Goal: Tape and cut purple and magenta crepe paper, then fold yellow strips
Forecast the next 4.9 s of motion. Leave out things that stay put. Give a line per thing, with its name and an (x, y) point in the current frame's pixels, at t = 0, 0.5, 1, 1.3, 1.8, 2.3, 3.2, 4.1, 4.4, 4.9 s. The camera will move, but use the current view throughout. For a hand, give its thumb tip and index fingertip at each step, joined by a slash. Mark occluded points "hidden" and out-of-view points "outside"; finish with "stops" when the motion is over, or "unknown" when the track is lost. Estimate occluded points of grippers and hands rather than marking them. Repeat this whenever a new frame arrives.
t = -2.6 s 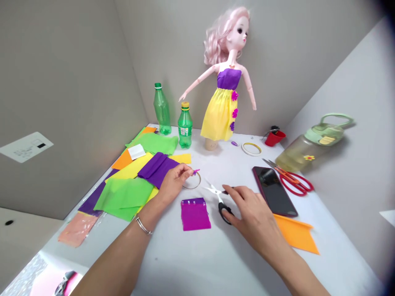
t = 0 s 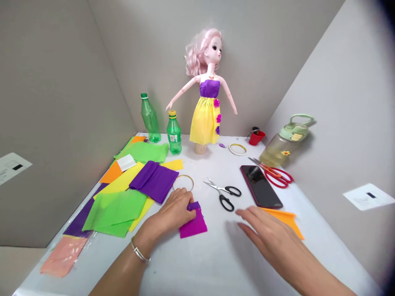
black-handled scissors: (221, 192) (221, 192) (227, 206) (225, 210) stops
taped magenta and purple crepe paper piece: (193, 221) (198, 206) (190, 199) stops
left hand: (192, 211)/(191, 208) (198, 200)/(192, 198) (189, 189)/(186, 188) (188, 189)/(185, 189) (187, 190)/(184, 188) (188, 190)/(184, 188) (189, 191)/(185, 188) (188, 190)/(184, 187) stops
right hand: (244, 223)/(237, 218) (232, 200)/(225, 191) (234, 222)/(218, 200) (237, 225)/(216, 205) (236, 226)/(215, 206) (233, 227)/(214, 207) (229, 226)/(212, 208) (225, 226)/(212, 207) (221, 224)/(212, 203) (223, 217)/(212, 203)

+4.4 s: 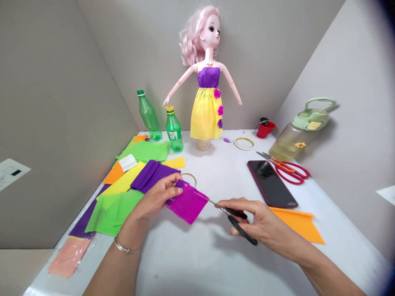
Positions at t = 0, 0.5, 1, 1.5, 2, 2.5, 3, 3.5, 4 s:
taped magenta and purple crepe paper piece: (188, 202) (186, 202) (186, 199) (187, 197) (190, 199) (194, 201) (196, 203) stops
left hand: (186, 189)/(181, 188) (185, 189)/(181, 187) (193, 196)/(188, 180) (194, 193)/(191, 182) (197, 195)/(193, 184) (199, 197)/(195, 186) stops
right hand: (224, 228)/(214, 204) (227, 220)/(215, 204) (224, 221)/(213, 201) (219, 234)/(210, 205) (220, 233)/(212, 207) (220, 233)/(211, 206) (218, 235)/(210, 208) (217, 229)/(211, 205) (220, 223)/(210, 203)

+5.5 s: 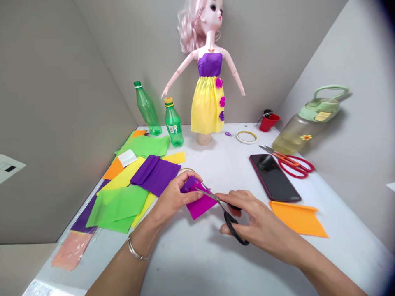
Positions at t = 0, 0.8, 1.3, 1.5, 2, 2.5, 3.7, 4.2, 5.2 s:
black-handled scissors: (224, 210) (224, 208) (225, 208) (225, 206) (226, 207) (235, 211) (227, 207) (226, 210) (228, 207)
left hand: (205, 193)/(200, 182) (205, 193)/(200, 182) (204, 192)/(199, 182) (204, 192)/(200, 182) (204, 190)/(198, 177) (198, 190)/(197, 178) (210, 195)/(203, 179) (213, 198)/(206, 182) (207, 190)/(202, 180)
right hand: (217, 227)/(211, 198) (217, 227)/(212, 202) (220, 218)/(210, 195) (218, 222)/(211, 195) (220, 225)/(213, 197) (232, 220)/(219, 210) (221, 222)/(216, 199) (217, 227)/(218, 213) (227, 216)/(219, 213)

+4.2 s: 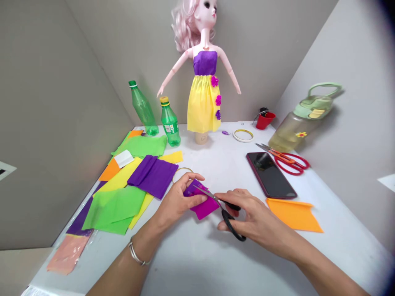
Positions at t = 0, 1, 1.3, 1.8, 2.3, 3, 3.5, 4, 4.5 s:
black-handled scissors: (222, 208) (224, 205) (224, 204) (221, 207) (223, 206) (227, 187) (220, 191) (219, 184) (219, 184)
left hand: (209, 197)/(203, 181) (203, 189)/(199, 179) (200, 185)/(196, 184) (203, 189)/(198, 188) (206, 191)/(201, 191) (199, 183)/(194, 184) (198, 184)/(195, 182) (197, 184)/(195, 180) (200, 194)/(201, 185)
right hand: (214, 226)/(215, 212) (224, 214)/(216, 211) (219, 213)/(213, 206) (215, 223)/(210, 197) (217, 221)/(211, 209) (225, 195)/(219, 181) (222, 190)/(221, 182) (200, 191)/(205, 193) (204, 198)/(209, 200)

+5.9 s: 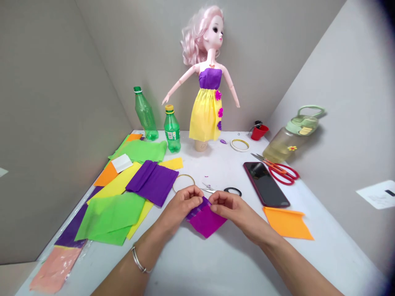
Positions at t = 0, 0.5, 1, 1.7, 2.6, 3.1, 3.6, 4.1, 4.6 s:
black-handled scissors: (222, 193) (222, 193) (222, 193) (223, 197) (227, 208) (226, 211) stops
taped magenta and purple crepe paper piece: (206, 218) (210, 217) (218, 217) (196, 200) (197, 210) (198, 211) (197, 213) (197, 212) (197, 210)
left hand: (205, 200)/(202, 200) (198, 185)/(200, 188) (212, 214)/(221, 200) (197, 197)/(192, 193) (202, 201)/(201, 203) stops
right hand: (209, 206)/(210, 209) (214, 204)/(212, 204) (219, 203)/(215, 201) (232, 204)/(224, 194) (234, 222)/(217, 200) (235, 224)/(216, 206) (233, 225)/(217, 206) (229, 222)/(214, 204) (226, 234)/(213, 205)

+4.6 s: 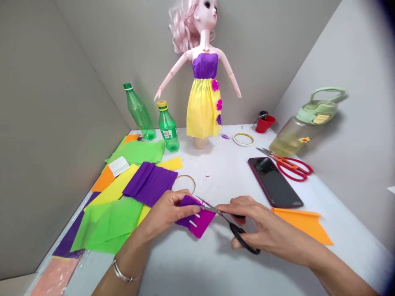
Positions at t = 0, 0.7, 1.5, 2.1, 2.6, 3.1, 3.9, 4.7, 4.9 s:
black-handled scissors: (229, 221) (227, 224) (227, 225) (225, 226) (226, 225) (223, 227) (224, 231) (235, 235) (235, 235)
taped magenta and purple crepe paper piece: (196, 216) (201, 222) (200, 224) (205, 229) (202, 227) (200, 227) (202, 233) (200, 241) (200, 244)
left hand: (202, 209)/(200, 210) (208, 216)/(204, 216) (207, 215)/(204, 216) (212, 220)/(205, 221) (211, 219)/(206, 222) (210, 221)/(205, 219) (212, 224)/(205, 224) (213, 237)/(208, 237) (214, 242)/(208, 240)
right hand: (228, 245)/(214, 210) (227, 248)/(211, 211) (230, 241)/(210, 210) (228, 245)/(214, 233) (229, 233)/(213, 235) (220, 247)/(211, 232) (218, 257)/(212, 234) (237, 262)/(220, 232) (238, 261)/(218, 225)

